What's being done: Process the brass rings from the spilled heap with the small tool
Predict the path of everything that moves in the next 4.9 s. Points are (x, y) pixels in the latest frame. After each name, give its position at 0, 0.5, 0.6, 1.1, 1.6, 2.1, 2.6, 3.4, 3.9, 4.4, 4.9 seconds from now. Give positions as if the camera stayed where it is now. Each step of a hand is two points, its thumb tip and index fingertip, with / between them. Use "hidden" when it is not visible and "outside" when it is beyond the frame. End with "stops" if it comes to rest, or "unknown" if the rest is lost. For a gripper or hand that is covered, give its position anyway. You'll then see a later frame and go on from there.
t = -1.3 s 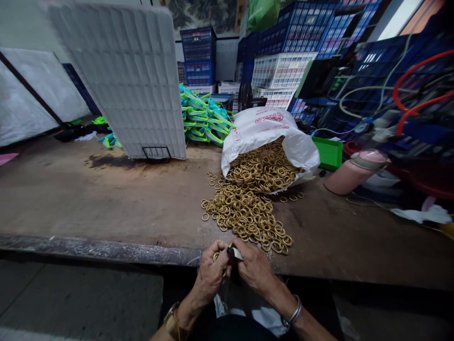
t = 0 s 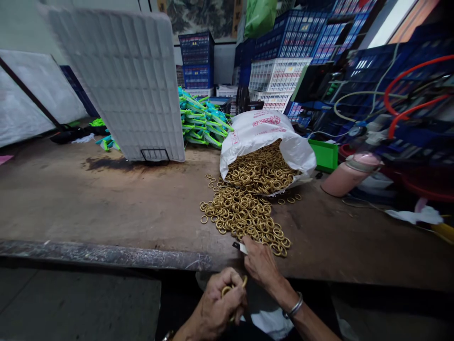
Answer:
small white-handled blade tool: (240, 247) (235, 230) (235, 229) (259, 229) (250, 244) (246, 247) (241, 253) (239, 232) (236, 226) (244, 243) (240, 245)
brass ring: hidden hidden hidden hidden (232, 246) (234, 250) (233, 254) (227, 264) hidden hidden hidden
right hand: (251, 254)/(241, 248) (245, 231)/(240, 231) (246, 232)/(240, 231) (247, 225)/(246, 230) (236, 242)/(236, 247) (234, 244)/(238, 255) (240, 254)/(237, 258) (246, 235)/(240, 232) (241, 229)/(236, 230) (231, 240)/(234, 250) (231, 241)/(237, 251)

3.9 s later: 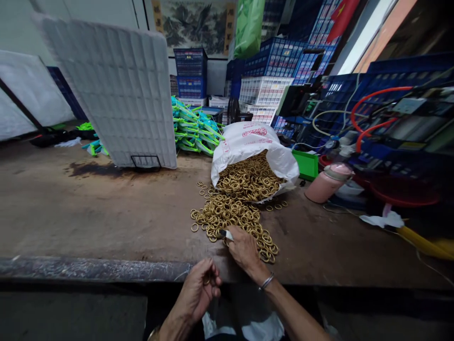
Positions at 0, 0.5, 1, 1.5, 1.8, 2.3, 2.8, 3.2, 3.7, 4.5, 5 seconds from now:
small white-handled blade tool: (226, 234) (235, 250) (231, 253) (224, 261) (222, 261) (227, 240) (221, 233) (238, 239) (234, 243) (231, 246) (222, 259)
brass ring: hidden (219, 252) (220, 255) (217, 260) (217, 262) (221, 262) hidden hidden hidden hidden hidden
brass ring: hidden hidden hidden hidden hidden hidden hidden (223, 244) (220, 254) (218, 255) (215, 258)
left hand: (213, 258)/(214, 269) (217, 251)/(216, 257) (218, 254)/(220, 269) (218, 254)/(216, 264) (218, 256)/(216, 266) (219, 263)/(223, 277) (210, 255)/(214, 264) (213, 247)/(213, 246) (220, 260)/(223, 255) (216, 253)/(217, 265) (214, 252)/(212, 261)
right hand: (231, 237)/(227, 237) (222, 248)/(224, 258) (222, 249)/(227, 260) (231, 268)/(220, 264) (230, 265)/(222, 263) (234, 245)/(228, 241) (228, 236)/(224, 235) (226, 237)/(227, 247) (222, 246)/(228, 255) (220, 245)/(221, 258) (229, 263)/(218, 261)

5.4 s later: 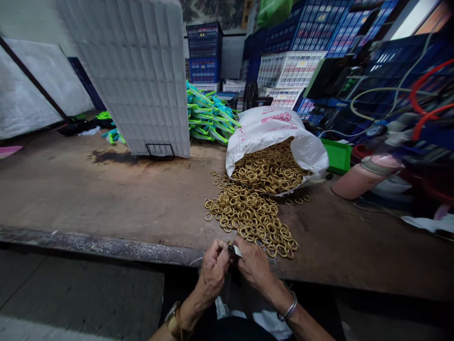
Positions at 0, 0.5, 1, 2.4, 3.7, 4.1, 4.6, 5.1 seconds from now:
small white-handled blade tool: (236, 250) (232, 230) (222, 226) (243, 244) (240, 240) (234, 229) (240, 227) (244, 237)
brass ring: hidden hidden hidden (231, 247) (236, 259) (226, 259) hidden hidden
handful of brass rings: hidden (220, 274) (215, 266) hidden hidden (219, 276) (216, 269) (214, 262)
left hand: (227, 246)/(226, 255) (224, 248)/(232, 261) (219, 246)/(220, 252) (231, 248)/(233, 260) (233, 257)/(232, 269) (223, 252)/(225, 259) (222, 250)/(222, 253) (226, 244)/(225, 253)
right hand: (240, 253)/(234, 252) (240, 234)/(234, 230) (234, 230)/(225, 225) (232, 243)/(234, 252) (248, 249)/(241, 244) (241, 231)/(237, 229) (242, 229)/(237, 227) unknown

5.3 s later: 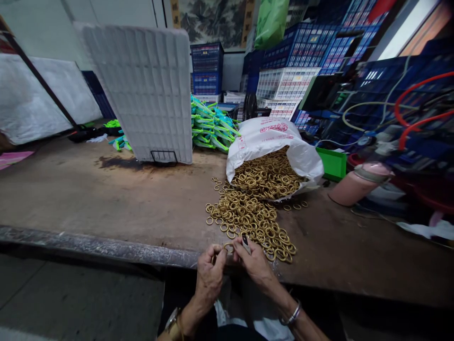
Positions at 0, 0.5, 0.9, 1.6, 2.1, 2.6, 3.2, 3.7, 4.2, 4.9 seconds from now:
small white-handled blade tool: (246, 243) (243, 246) (241, 246) (233, 255) (233, 249) (222, 232) (232, 227) (238, 239) (238, 242) (240, 245)
handful of brass rings: (214, 260) hidden hidden hidden hidden (213, 270) (212, 263) hidden hidden hidden
left hand: (227, 250)/(227, 259) (228, 250)/(230, 257) (226, 251)/(227, 261) (228, 250)/(225, 260) (232, 257)/(229, 270) (216, 249)/(219, 254) (216, 245)/(217, 248) (223, 241)/(224, 243) (226, 245)/(226, 251) (222, 246)/(222, 257)
right hand: (234, 242)/(234, 252) (231, 244)/(235, 255) (231, 244)/(232, 255) (241, 261)/(231, 257) (240, 256)/(234, 253) (232, 236)/(225, 229) (235, 230)/(230, 228) (226, 242)/(230, 248) (226, 242)/(232, 249) (230, 244)/(232, 252)

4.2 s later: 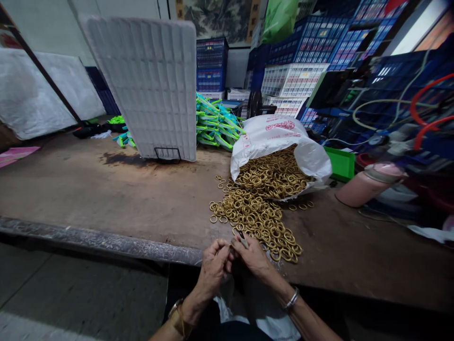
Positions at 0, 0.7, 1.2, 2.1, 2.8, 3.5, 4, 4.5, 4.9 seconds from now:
small white-handled blade tool: (243, 241) (245, 244) (236, 252) (236, 230) (247, 242) (254, 243) (259, 243) (258, 242) (255, 245)
brass ring: hidden hidden hidden hidden (238, 233) (240, 252) (245, 248) stops
handful of brass rings: hidden hidden hidden (222, 268) (223, 262) (225, 256) (227, 260) (230, 264) (232, 267)
left hand: (231, 244)/(231, 250) (227, 245)/(227, 255) (230, 247)/(228, 258) (225, 250)/(230, 251) (231, 239)/(229, 238) (238, 248)/(236, 257) (243, 248)/(243, 256) (242, 246)/(241, 253) (241, 248)/(239, 253)
right hand: (232, 240)/(237, 248) (235, 242)/(237, 251) (241, 258)/(232, 257) (246, 234)/(240, 230) (239, 242)/(239, 247) (242, 244)/(242, 251) (246, 243)/(247, 251) (246, 243)/(247, 251) (242, 245)/(241, 243)

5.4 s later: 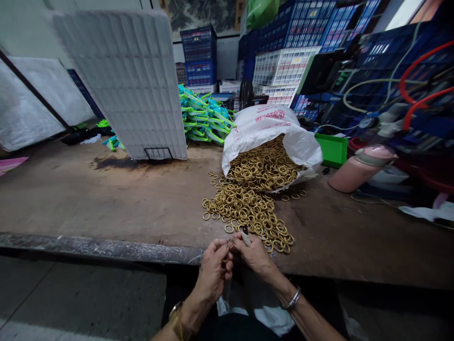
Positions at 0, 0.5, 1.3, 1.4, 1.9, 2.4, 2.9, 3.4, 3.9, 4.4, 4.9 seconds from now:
small white-handled blade tool: (245, 237) (245, 236) (235, 250) (233, 249) (225, 232) (224, 229) (237, 235) (238, 235) (237, 236) (231, 246) (230, 248)
handful of brass rings: hidden hidden (216, 257) (215, 257) (213, 267) (211, 262) (211, 257) (212, 251) hidden hidden hidden
left hand: (228, 242)/(226, 244) (231, 248)/(231, 255) (229, 246)/(227, 255) (227, 248)/(225, 258) (215, 245)/(220, 256) (212, 244)/(216, 248) (223, 236)/(225, 242) (225, 241)/(227, 250) (223, 241)/(226, 253) (222, 239)/(223, 247) (223, 241)/(223, 251)
right hand: (231, 238)/(233, 245) (234, 235)/(234, 245) (239, 255)/(232, 252) (238, 254)/(231, 251) (235, 234)/(228, 229) (237, 230)/(230, 227) (227, 237)/(229, 242) (228, 234)/(231, 247) (227, 237)/(229, 242) (238, 250)/(229, 250) (237, 252)/(227, 248)

